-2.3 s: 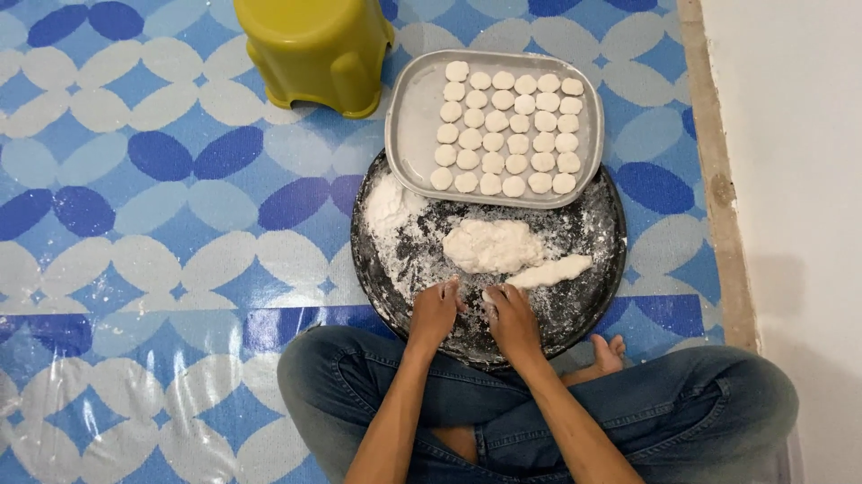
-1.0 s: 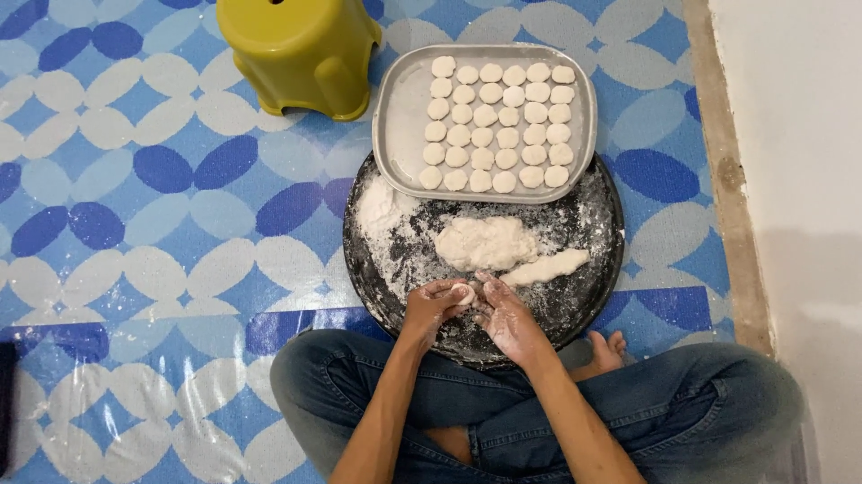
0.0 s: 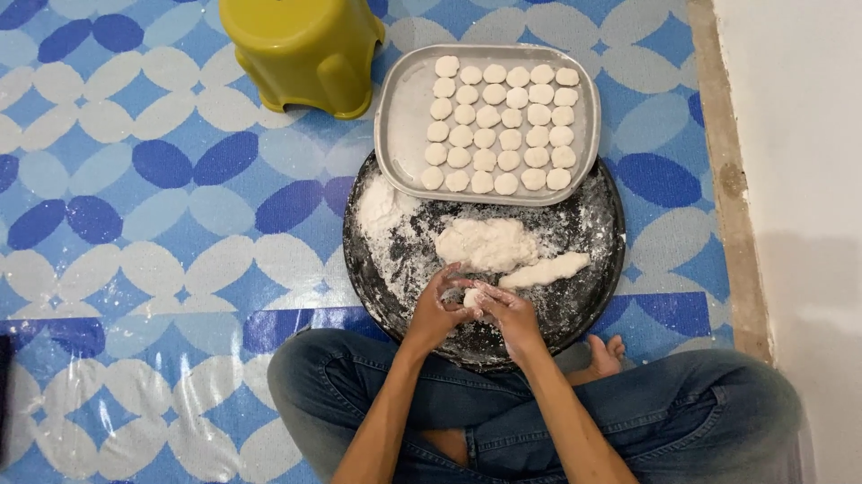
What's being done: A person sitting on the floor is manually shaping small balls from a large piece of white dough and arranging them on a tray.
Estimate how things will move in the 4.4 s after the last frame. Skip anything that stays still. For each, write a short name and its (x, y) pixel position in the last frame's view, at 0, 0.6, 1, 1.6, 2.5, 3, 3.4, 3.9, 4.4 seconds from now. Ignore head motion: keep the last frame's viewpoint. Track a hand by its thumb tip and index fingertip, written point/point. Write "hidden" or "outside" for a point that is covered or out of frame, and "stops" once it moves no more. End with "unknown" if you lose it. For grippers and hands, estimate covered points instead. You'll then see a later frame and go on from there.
left hand: (475, 313)/(454, 266) (470, 300)/(461, 285) (474, 305)/(462, 288) (462, 287)/(458, 283) (465, 291)/(461, 283) (464, 296)/(456, 282) (471, 297)/(468, 289) stops
right hand: (483, 300)/(483, 284) (479, 297)/(480, 280) (492, 293)/(485, 281) (477, 299)/(486, 278) (487, 300)/(490, 285) (490, 294)/(500, 272) (486, 299)/(489, 286) (489, 304)/(493, 291) (483, 300)/(486, 286)

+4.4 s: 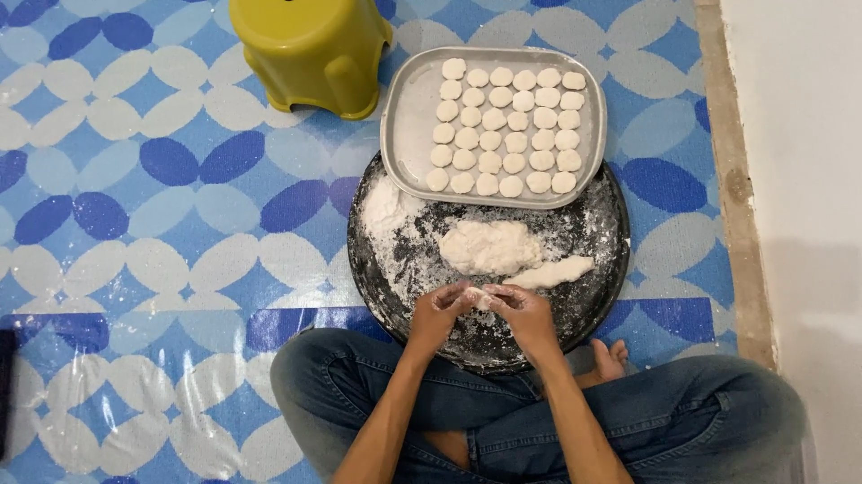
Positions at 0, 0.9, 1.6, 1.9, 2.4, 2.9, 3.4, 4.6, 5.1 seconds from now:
left hand: (473, 298)/(469, 286) (470, 298)/(468, 293) (475, 305)/(461, 277) (474, 302)/(462, 283) (481, 313)/(469, 286) (473, 302)/(469, 289) stops

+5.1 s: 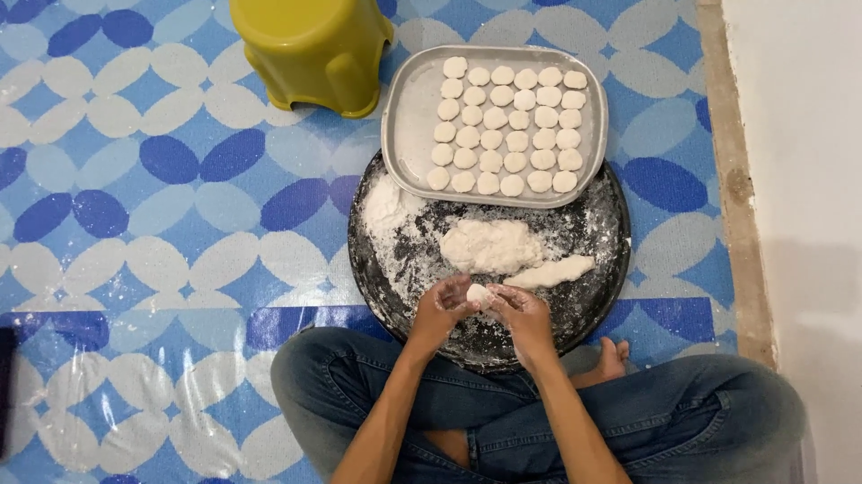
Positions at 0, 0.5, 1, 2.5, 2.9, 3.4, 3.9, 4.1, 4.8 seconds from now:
small white dough disc: (478, 294) (481, 298) (478, 294) (447, 253) (416, 164) (422, 163) (420, 164) (420, 161) (417, 168)
left hand: (474, 303)/(465, 281) (477, 301)/(472, 288) (475, 301)/(466, 283) (436, 246)/(431, 231) (408, 162)/(405, 146) (412, 166)/(416, 150) (415, 170)/(418, 152) (412, 156)/(416, 154) (448, 287)/(457, 278)
right hand: (491, 300)/(494, 290) (496, 299)/(498, 289) (497, 299)/(495, 291) (461, 255)/(462, 246) (452, 182)/(456, 168) (553, 240)/(551, 234) (566, 242)/(562, 231) (579, 239)/(580, 231) (572, 291)/(578, 263)

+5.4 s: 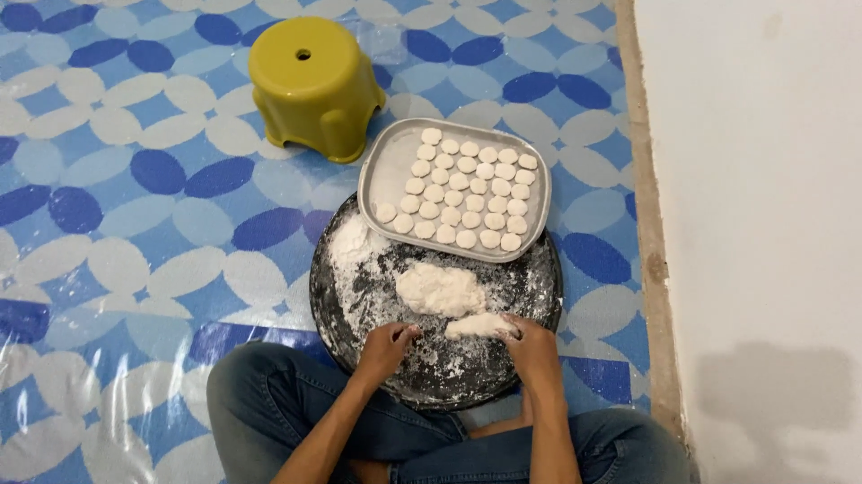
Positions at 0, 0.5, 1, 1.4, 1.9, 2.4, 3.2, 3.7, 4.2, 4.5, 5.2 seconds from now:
long white dough strip: (483, 325) (484, 327) (483, 327) (498, 326) (499, 325) (495, 331) (495, 327) (492, 326) (503, 326) (509, 324) (493, 337)
left hand: (414, 329)/(414, 344) (410, 341)/(415, 331) (431, 339)/(441, 334) (479, 339)/(486, 334) (487, 340)/(489, 314) (494, 341)/(500, 324) (495, 335)/(498, 320) (494, 326)/(496, 315) (503, 325)/(508, 301) (511, 329)/(504, 323) (492, 326)/(491, 325)
right hand: (498, 336)/(506, 314) (503, 345)/(508, 318) (504, 336)/(514, 320) (513, 333)/(521, 310) (505, 330)/(515, 319) (511, 336)/(513, 325) (502, 343)/(515, 300) (501, 329)/(513, 318) (521, 327)/(532, 316) (518, 328)/(527, 314) (539, 319)/(545, 307)

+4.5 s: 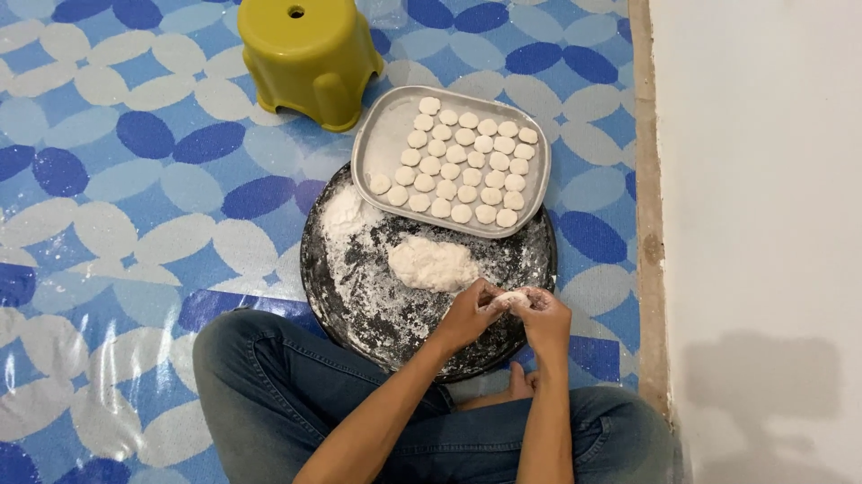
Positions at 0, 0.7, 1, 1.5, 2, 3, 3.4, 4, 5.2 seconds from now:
long white dough strip: (504, 300) (486, 313) (510, 281) (496, 297) (496, 273) (494, 280) (495, 271) (503, 297) (504, 297)
small white dough lump: hidden (533, 286) (567, 281) (513, 288) (507, 288) (403, 329) (403, 327) (402, 325) (419, 324)
left hand: (505, 305)/(498, 299) (486, 302)/(486, 301) (515, 286)/(511, 264) (505, 278)/(532, 235) (476, 259)/(510, 233) (395, 292)/(425, 302) (416, 323)/(400, 281) (389, 286)/(412, 284) (377, 281)/(427, 280)
right hand: (513, 305)/(522, 292) (534, 296)/(541, 284) (566, 290)/(586, 269) (512, 292)/(574, 244) (502, 297)/(550, 254) (493, 271)/(518, 249) (484, 292)/(491, 270) (507, 301)/(524, 290) (422, 329)/(433, 292)

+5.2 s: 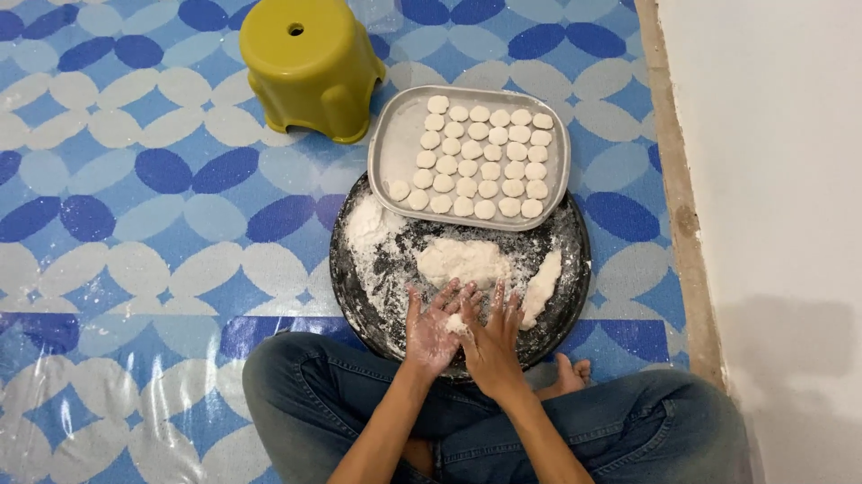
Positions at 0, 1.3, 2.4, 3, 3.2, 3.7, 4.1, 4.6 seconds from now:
small white dough lump: (457, 324) hidden (518, 259) (522, 268) (524, 271) (492, 308) (476, 313) (454, 320)
left hand: (410, 286)/(459, 279) (397, 293)/(444, 273) (462, 314)/(456, 301) (455, 313)/(452, 303) (457, 309)/(454, 299) (453, 307)/(453, 296) (440, 300)/(439, 295) (426, 297)/(425, 291)
right hand: (461, 328)/(467, 290) (423, 349)/(430, 294) (501, 314)/(524, 288) (528, 277)/(509, 254) (542, 296)/(529, 298) (453, 340)/(471, 311) (442, 335)/(460, 309) (438, 348)/(443, 337)

